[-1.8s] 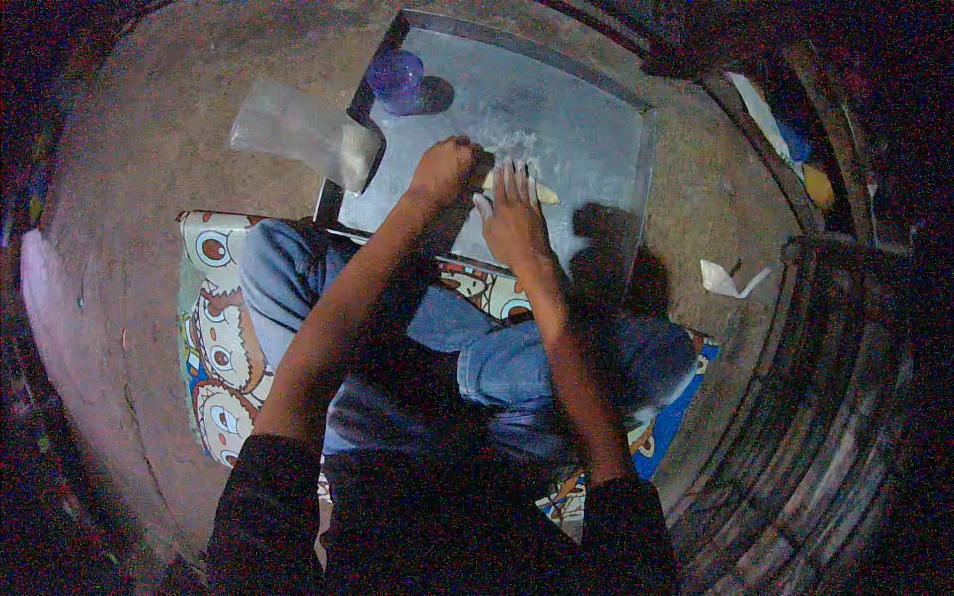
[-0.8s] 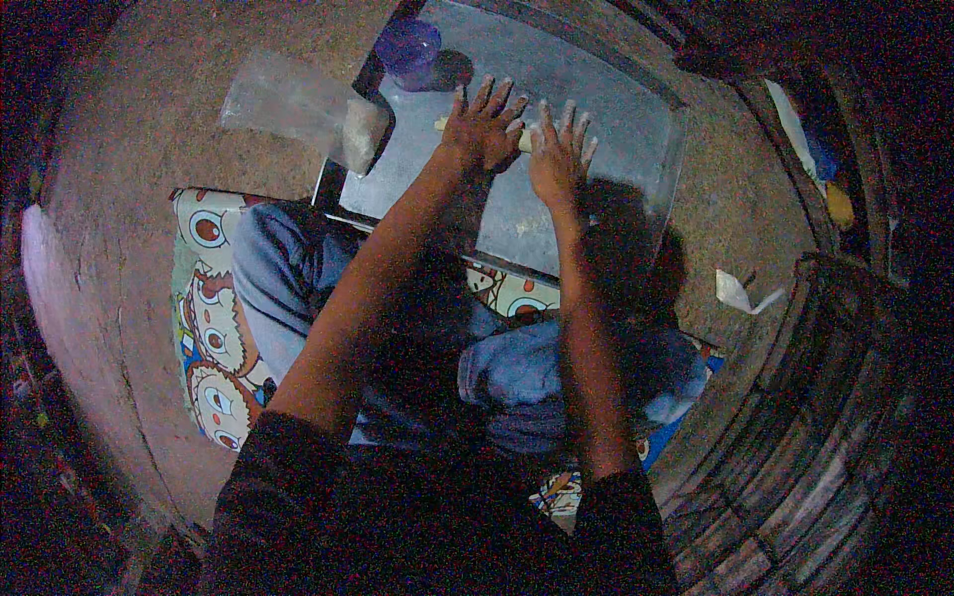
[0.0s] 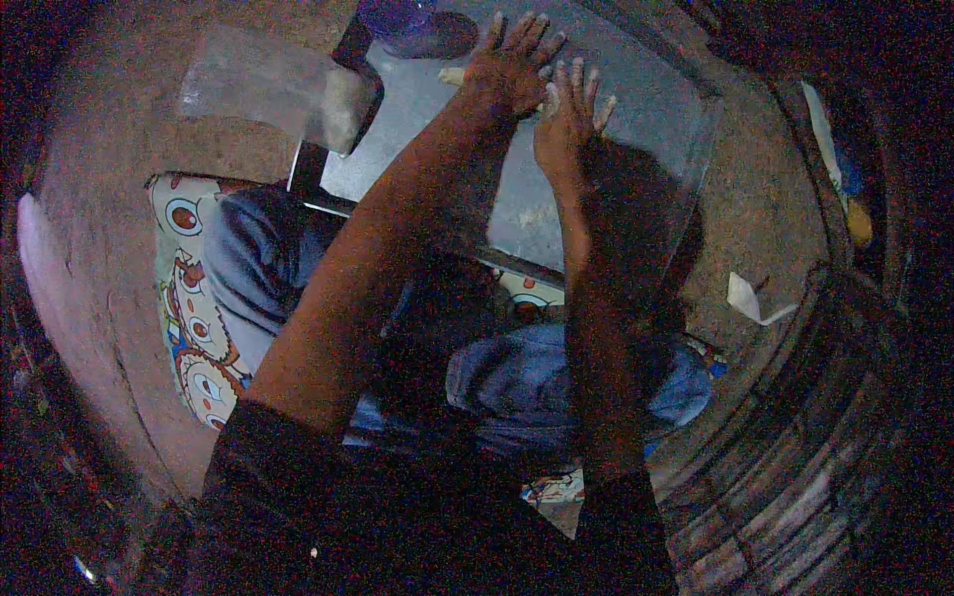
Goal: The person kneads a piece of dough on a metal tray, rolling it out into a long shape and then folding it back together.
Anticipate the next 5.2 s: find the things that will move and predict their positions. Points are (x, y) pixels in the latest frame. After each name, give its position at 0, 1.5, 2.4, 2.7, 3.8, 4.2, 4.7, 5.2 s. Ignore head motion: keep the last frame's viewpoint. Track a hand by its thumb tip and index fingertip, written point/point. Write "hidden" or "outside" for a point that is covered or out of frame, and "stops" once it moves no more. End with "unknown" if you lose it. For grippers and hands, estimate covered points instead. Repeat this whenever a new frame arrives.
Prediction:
pale yellow dough: (540, 97) (535, 81) (509, 120) (534, 143) (525, 192) (523, 190) (527, 175) (532, 146)
left hand: (550, 77)/(559, 37) (534, 74)/(542, 36) (514, 192)/(529, 140) (506, 187)/(514, 151) (510, 245)/(523, 200) (504, 235)/(519, 194) (522, 180)/(535, 139) (538, 111)/(543, 60)
right hand: (545, 93)/(557, 66) (528, 83)/(542, 41) (529, 112)/(541, 76) (519, 172)/(536, 125) (537, 217)/(543, 187) (527, 227)/(538, 196) (531, 193)/(557, 159) (555, 120)/(586, 95)

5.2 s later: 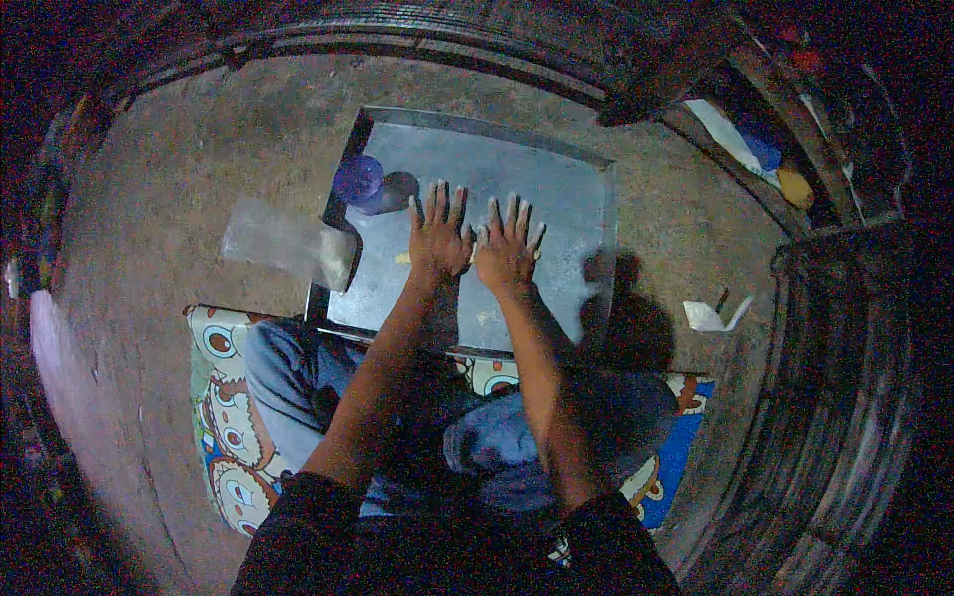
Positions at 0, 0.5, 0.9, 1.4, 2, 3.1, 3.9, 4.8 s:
pale yellow dough: (471, 256) (467, 232) (463, 240) (463, 269) (468, 288) (475, 250) (475, 241) (468, 295)
left hand: (469, 228)/(460, 188) (462, 177)/(446, 151) (380, 167)/(447, 149) (394, 212)/(451, 205) (485, 319)/(493, 287) (485, 234)/(480, 201) (474, 202)/(455, 167) (455, 315)/(459, 281)
right hand: (482, 231)/(498, 203) (482, 178)/(496, 150) (472, 202)/(483, 170) (476, 266)/(481, 231) (491, 331)/(489, 300) (487, 237)/(494, 201) (482, 207)/(486, 179) (484, 331)/(481, 292)

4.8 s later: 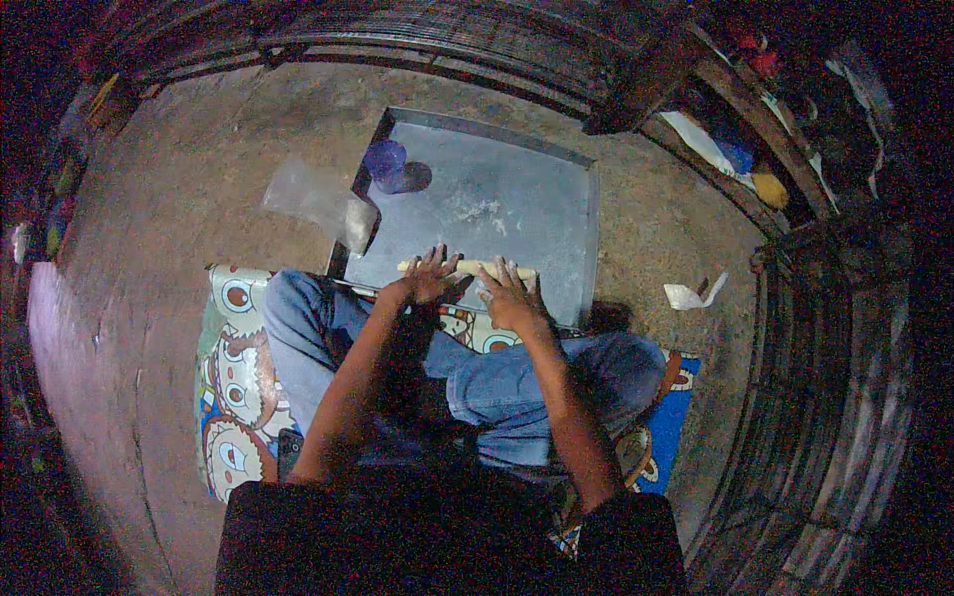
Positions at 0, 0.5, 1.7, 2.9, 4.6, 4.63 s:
pale yellow dough: (468, 268) (467, 249) (468, 233) (470, 255) stops
left hand: (456, 287)/(459, 259) (466, 236)/(451, 208) (468, 199)/(459, 173) (458, 242)/(450, 210) (440, 238)/(432, 206) (439, 239)/(432, 207)
right hand: (482, 300)/(480, 265) (473, 246)/(487, 220) (473, 202)/(481, 177) (490, 241)/(503, 219) (513, 245)/(527, 220) (513, 247)/(527, 222)

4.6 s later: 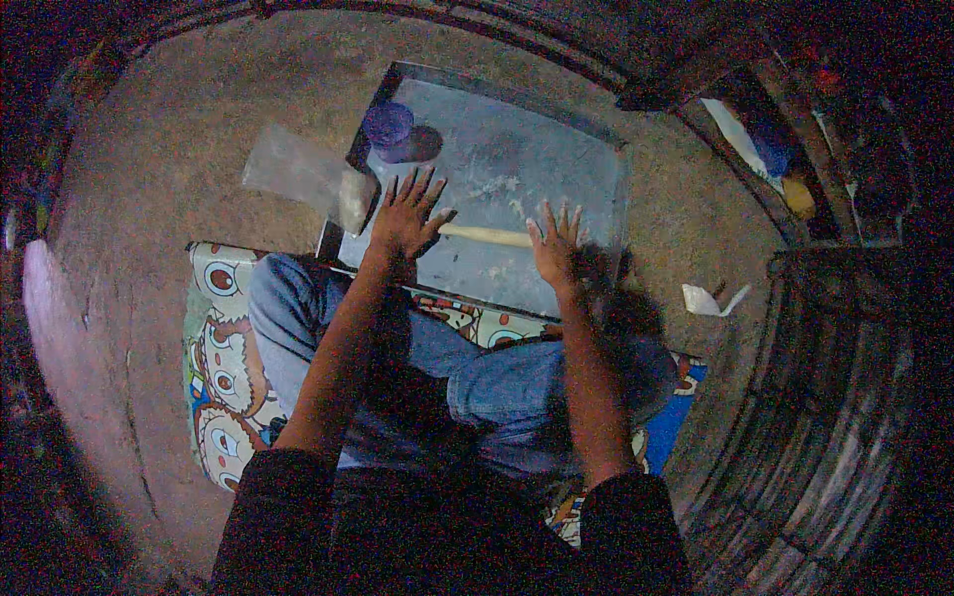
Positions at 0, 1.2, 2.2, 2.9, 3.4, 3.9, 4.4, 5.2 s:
pale yellow dough: (484, 234) (463, 219) (477, 237) (474, 232) (470, 237) (475, 248) (462, 234) (474, 170)
left hand: (447, 215)/(441, 179) (436, 198)/(432, 166) (475, 214)/(468, 179) (471, 203)/(469, 170) (466, 219)/(468, 184) (457, 259)/(456, 247) (463, 257)/(464, 238) (477, 178)/(480, 181)
right hand: (530, 227)/(548, 200) (486, 189)/(502, 163) (487, 227)/(507, 199) (475, 184)/(495, 157) (471, 207)/(491, 181) (475, 253)/(474, 225) (479, 247)/(483, 222) (461, 233)/(480, 180)

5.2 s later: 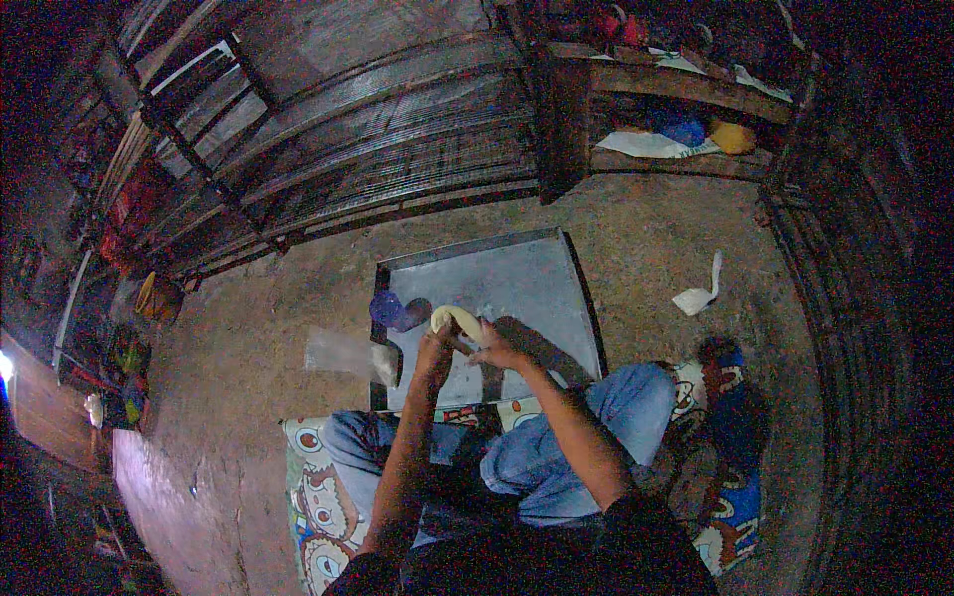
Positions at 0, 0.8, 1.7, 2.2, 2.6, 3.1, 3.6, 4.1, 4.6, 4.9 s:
pale yellow dough: (455, 316) (466, 359) (459, 363) (439, 340) (431, 346) (477, 359) (512, 347) (509, 352) (515, 358) (514, 358)
left hand: (453, 320)/(461, 322) (466, 378)/(458, 351) (445, 381)/(436, 378) (433, 343)/(446, 338) (451, 352)/(445, 348) (498, 376)/(493, 365) (529, 361)/(516, 372) (523, 367)/(522, 376) (526, 372)/(525, 384) (524, 373)/(521, 390)
right hand: (467, 363)/(468, 321) (472, 373)/(464, 350) (480, 361)/(476, 347) (457, 355)/(463, 344) (463, 361)/(456, 346) (465, 351)/(476, 354) (498, 322)/(507, 329) stops

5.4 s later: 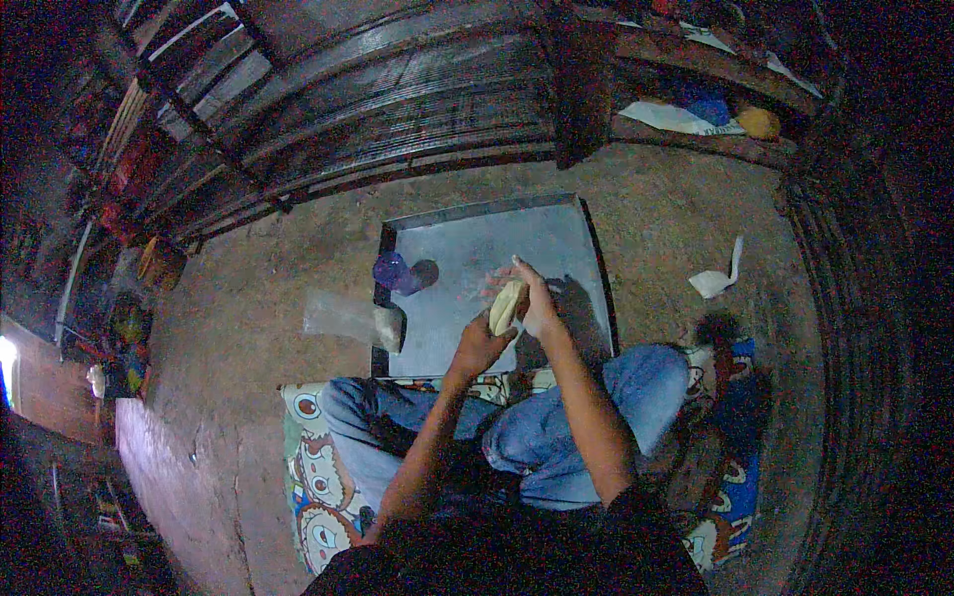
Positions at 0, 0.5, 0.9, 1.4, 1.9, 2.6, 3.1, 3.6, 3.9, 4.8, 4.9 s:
pale yellow dough: (505, 305) (516, 303) (523, 314) (520, 323) (525, 329) (529, 333) (530, 336) (530, 337) (528, 328) (454, 314) (464, 312)
left hand: (516, 330)/(503, 319) (518, 331)/(517, 319) (529, 341)/(524, 345) (534, 346)/(534, 362) (533, 355)/(530, 370) (535, 366)/(526, 376) (538, 370)/(532, 388) (542, 370)/(538, 392) (538, 367)/(538, 386) (485, 333)/(485, 310) (493, 336)/(488, 312)
right hand: (519, 260)/(500, 272) (527, 262)/(511, 277) (506, 275)/(520, 292) (509, 287)/(516, 293) (511, 284)/(517, 291) (515, 278)/(526, 285) (517, 274)/(528, 282) (518, 272)/(530, 279) (525, 256)/(526, 275) (505, 276)/(500, 270) (498, 277)/(491, 270)

